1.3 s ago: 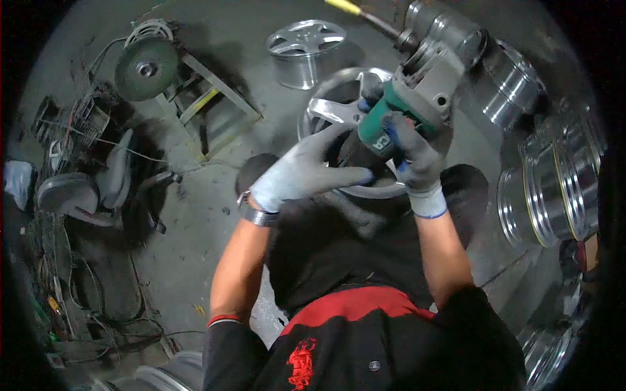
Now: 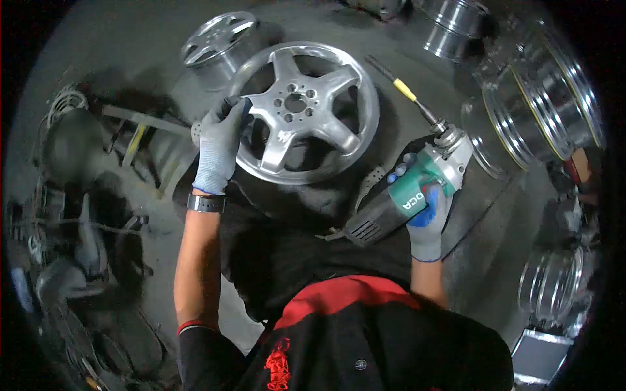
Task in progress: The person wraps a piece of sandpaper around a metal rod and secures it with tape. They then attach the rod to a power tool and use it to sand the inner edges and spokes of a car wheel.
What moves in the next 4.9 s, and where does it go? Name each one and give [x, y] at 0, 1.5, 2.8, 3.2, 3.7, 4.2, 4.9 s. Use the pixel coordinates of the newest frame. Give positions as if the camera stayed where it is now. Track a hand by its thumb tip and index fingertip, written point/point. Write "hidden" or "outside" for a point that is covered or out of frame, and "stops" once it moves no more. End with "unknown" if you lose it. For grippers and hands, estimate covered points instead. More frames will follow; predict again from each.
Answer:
green angle grinder with sanding rod: [419, 184] [406, 90] [380, 77] [379, 84] [390, 92] [391, 141] [425, 159]
silver five-spoke car wheel: [295, 104] [297, 108] [293, 116] [287, 118] [285, 107] [283, 96] [283, 96]
left hand: [242, 100]/[246, 99] [219, 134]/[214, 137] [225, 117]/[222, 122] [220, 105]/[216, 111] [218, 98]/[208, 102] [382, 199]/[366, 157] [396, 226]/[389, 180]
right hand: [439, 187]/[424, 149] [417, 75]/[406, 71] [392, 62]/[380, 62] [391, 72]/[378, 73] [402, 83]/[389, 80] [390, 129]/[387, 112] [472, 151]/[420, 113]

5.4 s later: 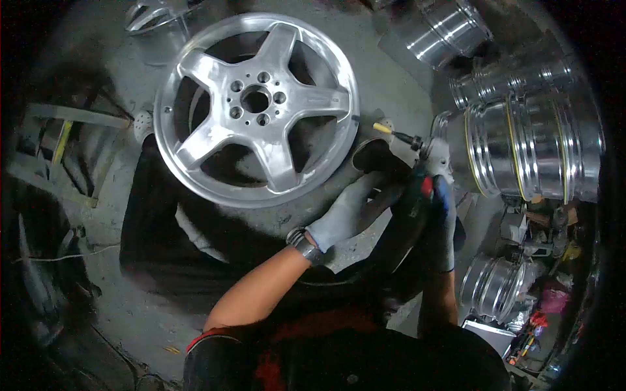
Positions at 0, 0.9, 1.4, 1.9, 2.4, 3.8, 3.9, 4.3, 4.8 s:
green angle grinder with sanding rod: [421, 192] [410, 204] [404, 230] [392, 180] [396, 154] [387, 157] [386, 158] [388, 156] [390, 151]
left hand: [394, 191]/[394, 181] [411, 181]/[422, 163] [417, 206]/[428, 199] [390, 152]/[403, 158] [385, 121]/[403, 132] [368, 137]/[384, 136] [368, 138]/[385, 135] [372, 132]/[389, 135] [375, 126]/[394, 129]
right hand: [440, 177]/[422, 166] [432, 188]/[421, 173] [438, 220]/[419, 195] [408, 163]/[402, 153] [411, 132]/[399, 125] [386, 144]/[398, 126] [386, 145]/[399, 128] [391, 142]/[402, 129] [394, 137]/[402, 126]

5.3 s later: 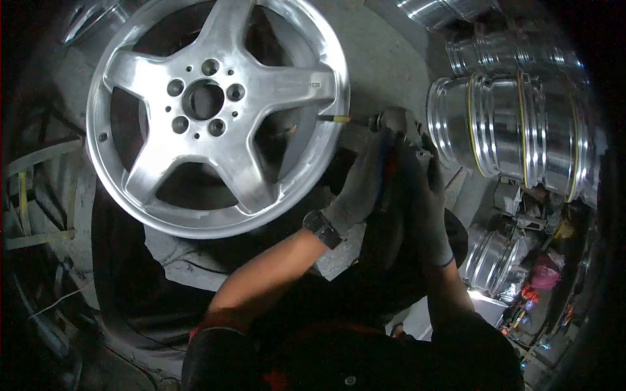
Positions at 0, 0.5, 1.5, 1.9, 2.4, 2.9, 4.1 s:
green angle grinder with sanding rod: [393, 168] [389, 185] [377, 202] [373, 191] [344, 233] [356, 228] [358, 234]
left hand: [377, 133]/[396, 131] [376, 145]/[394, 153] [358, 170]/[370, 158] [352, 162]/[370, 152] [339, 227]/[334, 191] [343, 205]/[350, 186] [345, 225]/[350, 195]
right hand: [405, 154]/[415, 131] [400, 169]/[412, 143] [375, 193]/[397, 162] [373, 189]/[396, 156] [348, 229]/[372, 192] [357, 222]/[383, 190] [363, 229]/[385, 199]

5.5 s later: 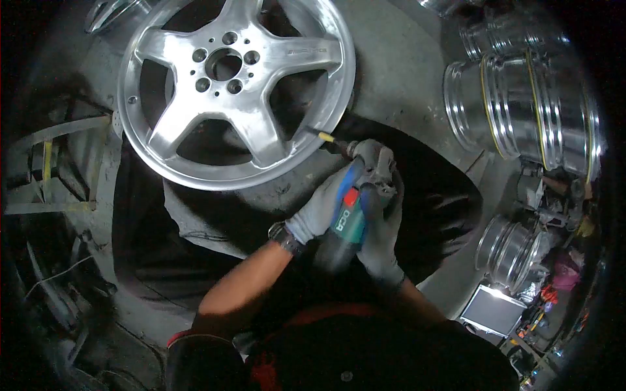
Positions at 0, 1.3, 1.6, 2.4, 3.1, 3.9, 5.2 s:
green angle grinder with sanding rod: [356, 200] [338, 198] [344, 191] [384, 133] [399, 129] [394, 159] [421, 173]
left hand: [346, 186]/[353, 161] [330, 184]/[335, 157] [331, 160]/[346, 144] [371, 102]/[387, 95] [392, 106]/[398, 93] [384, 126]/[395, 122] [411, 145]/[420, 132]
right hand: [360, 191]/[387, 162] [331, 191]/[368, 155] [343, 180]/[374, 149] [390, 118]/[409, 99] [412, 109]/[415, 97] [407, 135]/[408, 122] [427, 169]/[426, 139]

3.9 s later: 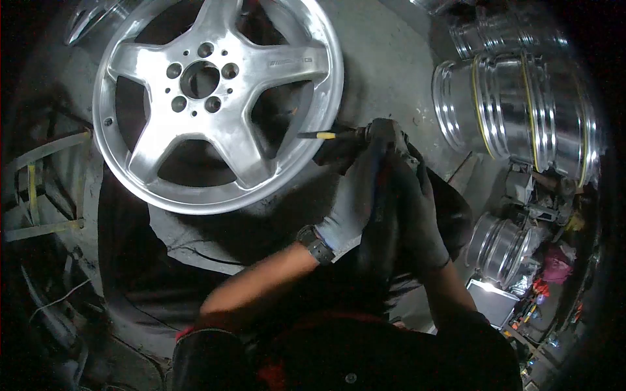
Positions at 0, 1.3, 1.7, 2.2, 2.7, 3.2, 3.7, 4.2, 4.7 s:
green angle grinder with sanding rod: [384, 181] [413, 198] [398, 220] [404, 156] [386, 192] [393, 186] [388, 202] [371, 216] [360, 228]
left hand: [375, 146]/[386, 139] [403, 169]/[413, 153] [411, 192]/[414, 176] [400, 113]/[420, 120] [378, 155]/[393, 145] [389, 147]/[402, 141] [379, 163]/[391, 150] [357, 188]/[368, 176] [352, 214]/[357, 189]
right hand: [400, 158]/[401, 139] [420, 198]/[420, 161] [419, 212]/[416, 177] [402, 142]/[415, 114] [384, 185]/[407, 151] [393, 176]/[415, 145] [387, 191]/[405, 159] [375, 204]/[385, 174] [356, 227]/[375, 180]

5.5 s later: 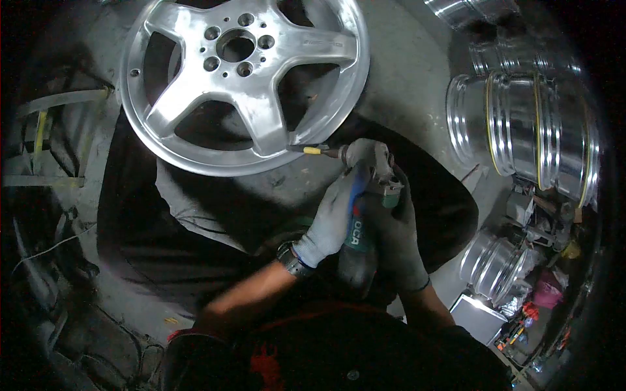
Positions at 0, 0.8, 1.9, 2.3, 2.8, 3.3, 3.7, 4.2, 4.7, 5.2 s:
green angle grinder with sanding rod: [367, 203] [368, 202] [367, 205] [380, 194] [371, 201] [367, 207] [369, 207] [368, 205] [365, 199] [363, 199]
left hand: [357, 184]/[361, 169] [358, 186]/[365, 172] [358, 183]/[368, 173] [377, 160]/[391, 159] [361, 189]/[369, 168] [360, 202]/[372, 177] [359, 200]/[369, 177] [364, 196]/[375, 178] [354, 196]/[369, 171] [352, 194]/[367, 169]
right hand: [361, 198]/[386, 161] [364, 196]/[390, 166] [362, 202]/[390, 171] [375, 186]/[406, 160] [364, 196]/[397, 170] [364, 202]/[393, 178] [364, 204]/[394, 179] [366, 200]/[397, 176] [364, 195]/[395, 173] [359, 196]/[393, 173]

